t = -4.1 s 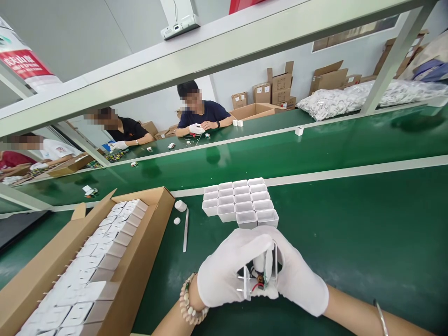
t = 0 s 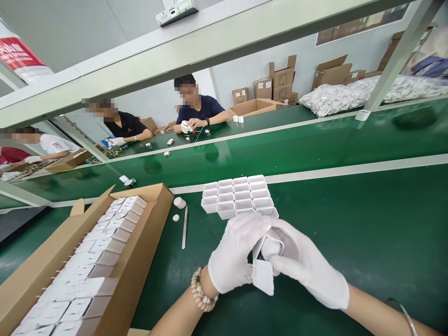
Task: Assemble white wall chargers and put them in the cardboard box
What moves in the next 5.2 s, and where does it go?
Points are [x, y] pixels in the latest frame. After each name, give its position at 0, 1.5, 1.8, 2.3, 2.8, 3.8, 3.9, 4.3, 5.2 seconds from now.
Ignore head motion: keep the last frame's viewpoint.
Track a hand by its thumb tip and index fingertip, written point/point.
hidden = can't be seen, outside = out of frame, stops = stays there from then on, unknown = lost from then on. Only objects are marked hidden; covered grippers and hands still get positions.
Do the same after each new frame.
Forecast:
white plastic charger shell: [269, 247] [264, 247] [267, 250] [254, 244] [256, 243] [258, 245] [258, 245] [260, 247] [255, 245]
left hand: [280, 274]/[274, 224] [284, 272]/[275, 231] [273, 255]/[267, 223] [262, 245]/[257, 225] [264, 243]/[261, 231] [268, 245]/[263, 237] [268, 244]/[263, 235] [266, 245]/[262, 239] [268, 247]/[267, 236]
right hand: [267, 255]/[258, 225] [260, 260]/[258, 239] [256, 265]/[253, 232] [272, 243]/[264, 235] [275, 241]/[266, 228] [274, 243]/[263, 234] [273, 242]/[264, 234] [275, 241]/[267, 236] [263, 246]/[260, 233]

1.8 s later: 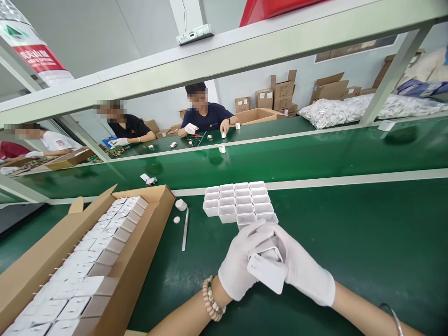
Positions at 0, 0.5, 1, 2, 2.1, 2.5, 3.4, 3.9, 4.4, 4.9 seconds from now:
white plastic charger shell: [267, 252] [255, 246] [257, 246] [259, 248] [259, 248] [261, 249] [256, 247] [256, 250] [258, 252] [263, 261]
circuit board with wired white plug plate: [267, 267] [264, 262] [266, 261] [268, 265] [269, 265] [271, 267] [266, 267] [266, 270] [263, 274] [266, 287]
left hand: [273, 257]/[268, 227] [263, 247]/[259, 228] [265, 245]/[262, 234] [268, 247]/[264, 241] [268, 247]/[263, 239] [267, 247]/[262, 242] [269, 249]/[268, 239] [271, 252]/[272, 233] [267, 262]/[271, 239] [271, 265]/[270, 264]
right hand: [257, 265]/[255, 234] [272, 245]/[265, 238] [275, 244]/[267, 230] [274, 245]/[264, 237] [274, 244]/[265, 237] [275, 244]/[268, 239] [265, 247]/[262, 235] [264, 248]/[258, 233] [263, 260]/[254, 233] [260, 273]/[250, 233]

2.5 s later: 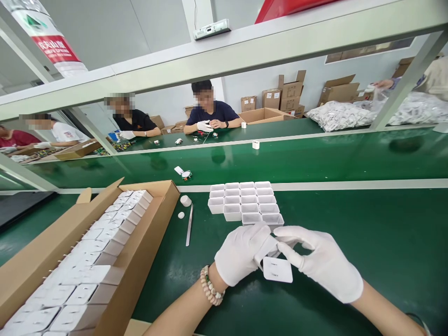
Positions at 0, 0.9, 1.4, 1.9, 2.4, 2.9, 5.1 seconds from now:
white plastic charger shell: [267, 248] [263, 246] [263, 248] [265, 251] [268, 260] [269, 254] [265, 248]
circuit board with wired white plug plate: [277, 266] [272, 266] [273, 269] [270, 273] [272, 285] [268, 266] [261, 257]
left hand: [273, 246]/[268, 241] [275, 248]/[274, 238] [278, 252]/[279, 233] [274, 261]/[278, 239] [276, 265]/[275, 263] [279, 263]/[282, 249] [276, 257]/[275, 239]
right hand: [281, 244]/[274, 238] [272, 246]/[269, 234] [271, 247]/[265, 231] [270, 258]/[261, 232] [267, 271]/[257, 231] [265, 265]/[255, 231] [271, 269]/[258, 226]

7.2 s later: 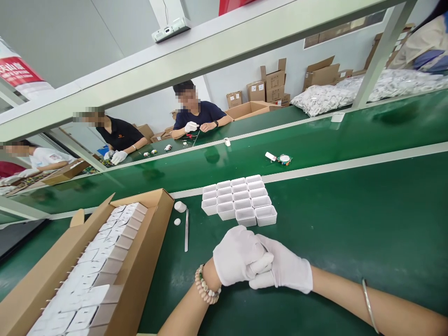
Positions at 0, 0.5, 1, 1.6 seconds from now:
right hand: [254, 252]/[255, 253] [255, 237]/[252, 251] [253, 240]/[252, 250] [271, 222]/[260, 273]

